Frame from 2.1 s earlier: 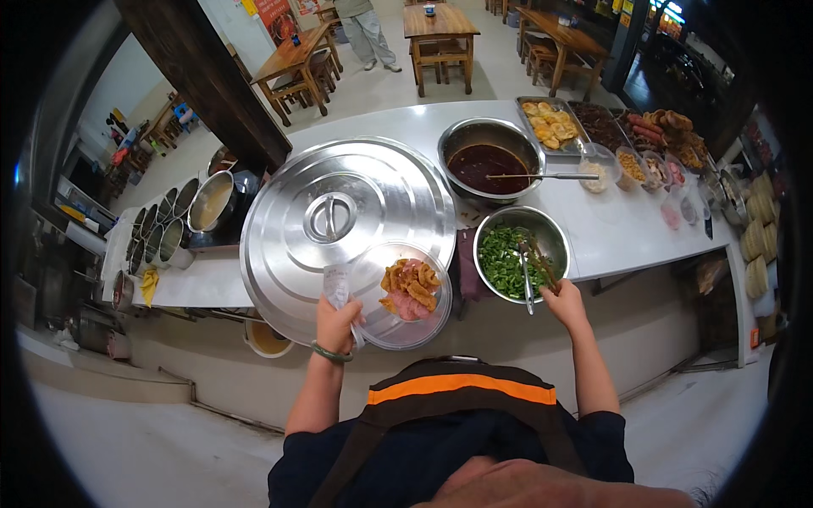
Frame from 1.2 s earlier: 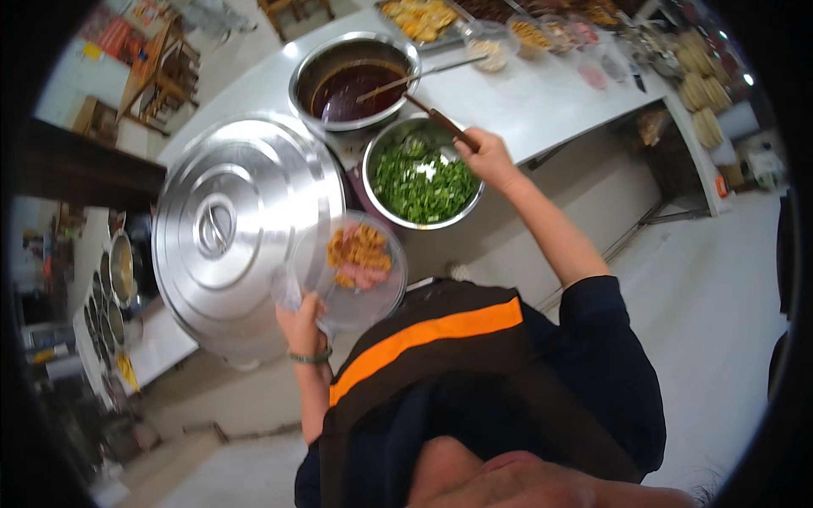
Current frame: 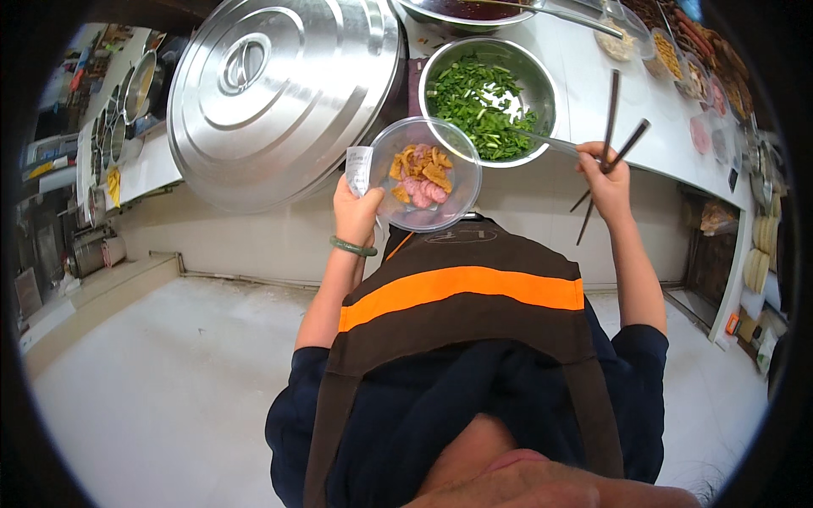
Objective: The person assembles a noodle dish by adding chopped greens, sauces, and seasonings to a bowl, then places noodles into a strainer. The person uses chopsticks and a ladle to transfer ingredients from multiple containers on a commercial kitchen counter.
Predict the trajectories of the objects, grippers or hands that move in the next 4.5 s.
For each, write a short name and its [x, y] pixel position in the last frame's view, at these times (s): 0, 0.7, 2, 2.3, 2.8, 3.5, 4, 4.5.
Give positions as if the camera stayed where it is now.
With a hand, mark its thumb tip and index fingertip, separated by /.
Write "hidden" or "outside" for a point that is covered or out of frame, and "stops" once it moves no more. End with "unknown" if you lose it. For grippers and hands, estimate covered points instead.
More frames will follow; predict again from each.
clear plastic bowl: [423, 174] [426, 167] [434, 166] [434, 168] [430, 174] [431, 166] [437, 158] [388, 41]
white paper order slip: [358, 171] [358, 159] [362, 158] [362, 161] [352, 176] [340, 173] [336, 174] [287, 40]
pair of long wooden chopsticks: [603, 163] [669, 254] [634, 173] [593, 137] [597, 7] [689, 97] [665, 97] [703, 89]
steel serving ladle: [539, 137] [572, 146] [560, 107] [556, 142] stops
long oil-stained ladle: [546, 9] [546, 9] [546, 9] [546, 9] [546, 9] [588, 24] [584, 37] [612, 44]
left hand: [380, 188]/[370, 173] [381, 178]/[371, 155] [390, 179]/[377, 156] [386, 186]/[374, 165] [381, 193]/[365, 172] [373, 190]/[356, 173] [376, 186]/[358, 175] [326, 63]/[312, 52]
right hand: [583, 155]/[578, 152] [644, 217]/[646, 219] [617, 154]/[615, 145] [599, 167]/[609, 138] [612, 30]/[617, 27] [690, 93]/[683, 72] [664, 93]/[666, 82] [697, 114]/[697, 108]

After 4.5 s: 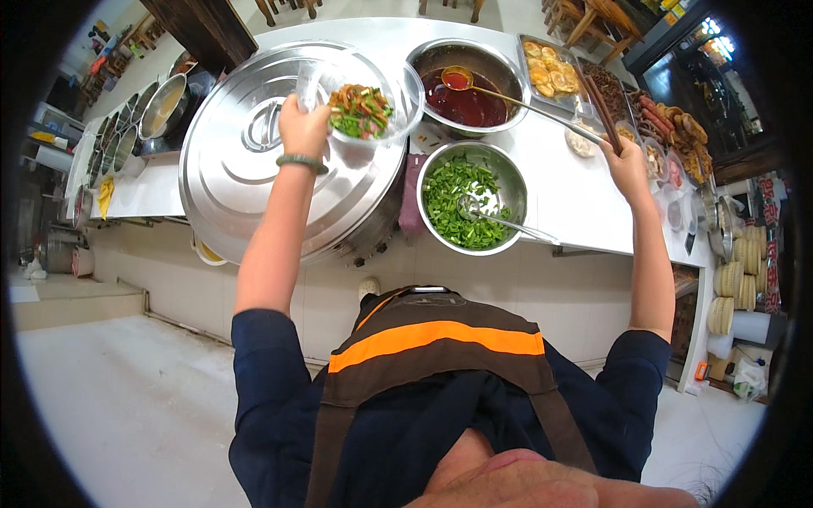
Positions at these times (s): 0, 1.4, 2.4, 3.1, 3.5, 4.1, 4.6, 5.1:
clear plastic bowl: [367, 102] [445, 72] [317, 236] [200, 322] [180, 304] [120, 277] [105, 220] [111, 200]
white paper order slip: [307, 86] [385, 64] [252, 272] [188, 349] [171, 332] [116, 302] [97, 233] [101, 206]
pair of long wooden chopsticks: [606, 121] [629, 238] [576, 120] [296, 207] [211, 198] [127, 167] [118, 161] [106, 175]
long oil-stained ladle: [531, 109] [562, 100] [517, 114] [496, 143] [496, 143] hidden hidden hidden
left hand: [326, 108]/[319, 100] [406, 79]/[397, 72] [283, 272]/[274, 273] [200, 345]/[194, 345] [181, 327]/[176, 327] [122, 298]/[119, 298] [102, 234]/[100, 232] [105, 209]/[104, 204]
right hand: [602, 142]/[605, 141] [632, 201]/[624, 193] [585, 140]/[586, 129] [332, 152]/[304, 167] [223, 162]/[217, 179] [119, 157]/[125, 159] [110, 149]/[118, 150] [104, 171]/[109, 171]

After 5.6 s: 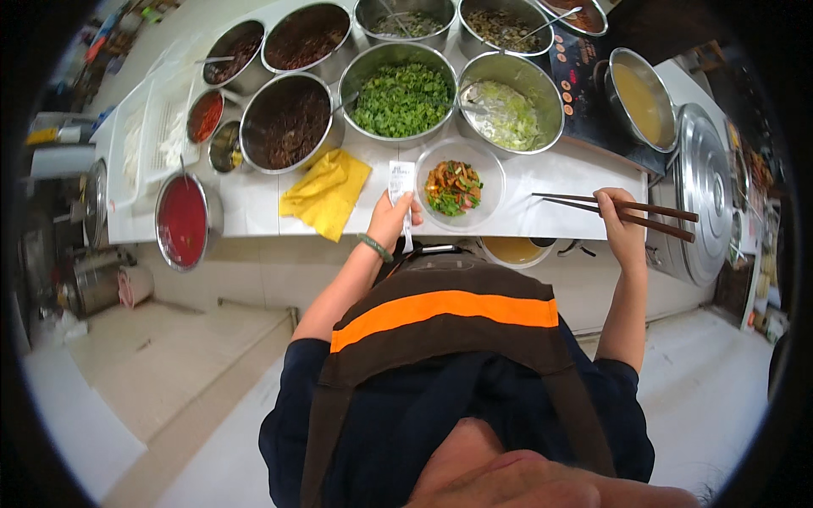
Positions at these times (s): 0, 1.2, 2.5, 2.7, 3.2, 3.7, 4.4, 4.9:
white paper order slip: [401, 187] [403, 181] [292, 209] [295, 217] [305, 227] [306, 224] [317, 217] [320, 219]
pair of long wooden chopsticks: [615, 211] [670, 222] [358, 199] [352, 197] [353, 213] [354, 211] [360, 206] [361, 207]
long thin steel spoon: hidden hidden [533, 45] [557, 39] [516, 27] [505, 54] [505, 52] [519, 62]
left hand: [411, 194]/[413, 193] [409, 189]/[417, 183] [291, 199]/[296, 171] [294, 205]/[298, 178] [304, 219]/[318, 196] [306, 215]/[321, 194] [321, 210]/[332, 190] [325, 210]/[335, 189]
right hand: [600, 197]/[599, 199] [682, 218]/[673, 211] [527, 44]/[526, 45] [560, 45]/[552, 49] [520, 43]/[518, 40] [516, 50]/[513, 47] [521, 53]/[519, 53] [543, 46]/[536, 49]

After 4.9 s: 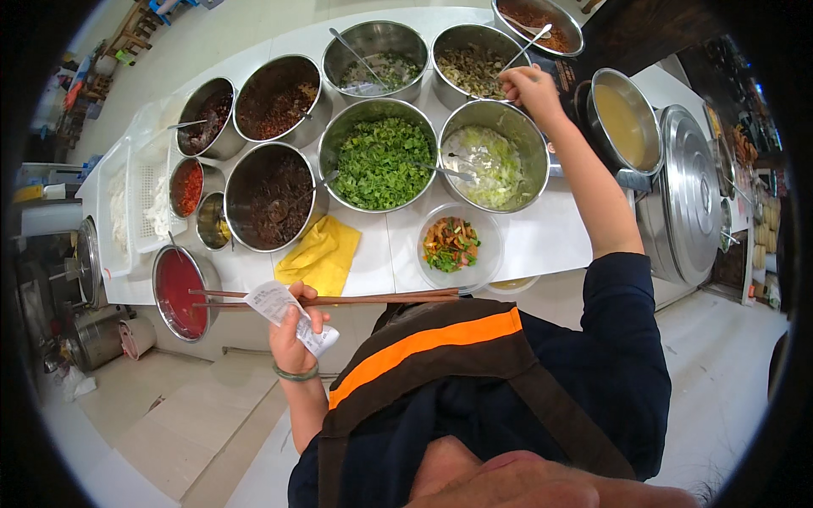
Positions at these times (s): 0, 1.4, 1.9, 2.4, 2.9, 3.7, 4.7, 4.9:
white paper order slip: [290, 316] hidden [274, 292] [270, 309] [278, 299] [282, 292] stops
pair of long wooden chopsticks: [328, 298] hidden [327, 286] [318, 297] [325, 290] [331, 286] stops
long thin steel spoon: [483, 97] [500, 262] [529, 237] [510, 66] hidden hidden hidden hidden
small long-handled steel ladle: hidden hidden hidden [472, 102] [472, 102] [519, 184] [508, 214] [513, 225]
right hand: [510, 74]/[502, 78] [544, 299]/[537, 295] [605, 238]/[593, 244] [543, 117]/[540, 109] [518, 148]/[510, 137] [549, 215]/[544, 211] [531, 234]/[529, 233] [536, 244]/[532, 243]

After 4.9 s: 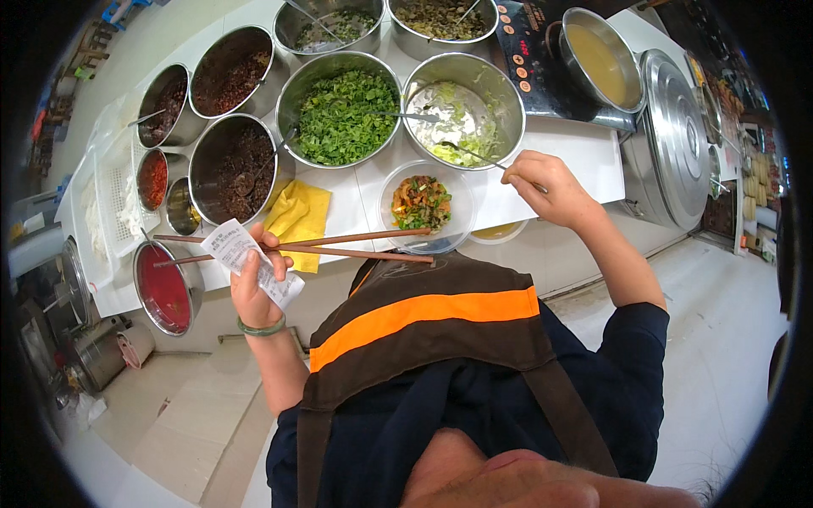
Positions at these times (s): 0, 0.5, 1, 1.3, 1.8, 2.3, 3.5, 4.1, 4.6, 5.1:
small long-handled steel ladle: [486, 160] [516, 145] [524, 161] [529, 162] [537, 162] [541, 163] [554, 137] [511, 167] [538, 175] [526, 151]
right hand: [516, 181]/[512, 181] [555, 142]/[544, 150] [569, 168]/[555, 172] [581, 173]/[567, 173] [586, 177]/[573, 176] [597, 182]/[583, 180] [620, 185]/[604, 183] [549, 212]/[543, 209] [587, 225]/[578, 221] [547, 188]/[543, 182]

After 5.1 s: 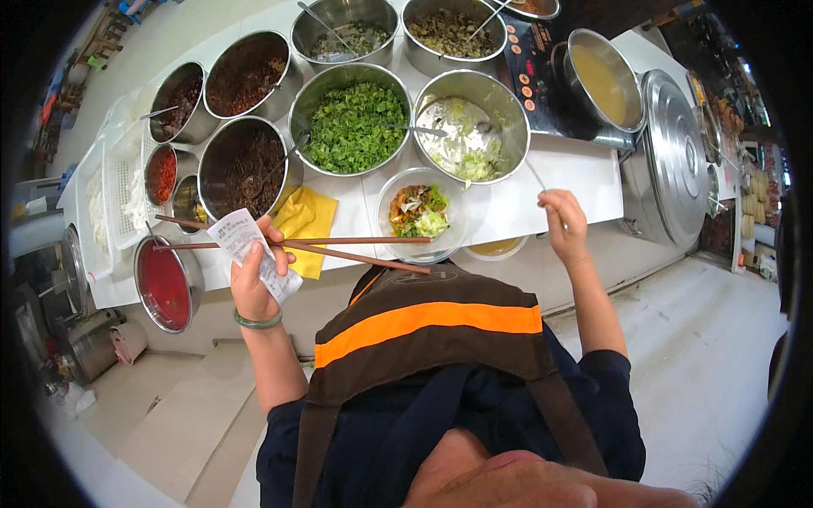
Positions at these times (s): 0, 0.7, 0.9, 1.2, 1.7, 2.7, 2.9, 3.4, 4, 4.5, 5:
white paper order slip: [253, 254] [261, 251] [264, 251] [263, 251] [256, 263] [224, 292] [223, 295] [223, 295] [222, 310] [219, 307] [219, 304]
pair of long wooden chopsticks: [299, 244] [307, 241] [309, 241] [308, 243] [299, 251] [270, 270] [266, 273] [259, 276] [251, 290] [247, 287] [248, 284]
small long-handled steel ladle: [528, 168] [535, 207] [543, 194] [537, 155] [491, 140] [491, 140] [491, 140] hidden hidden hidden hidden
right hand: [548, 203]/[544, 197] [584, 233]/[576, 234] [594, 233]/[584, 232] [579, 175]/[567, 177] [548, 155]/[541, 149] [482, 163]/[476, 139] [457, 162]/[453, 134] [445, 114]/[444, 107] [360, 108]/[360, 105] [347, 132]/[342, 127] [353, 113]/[351, 104]

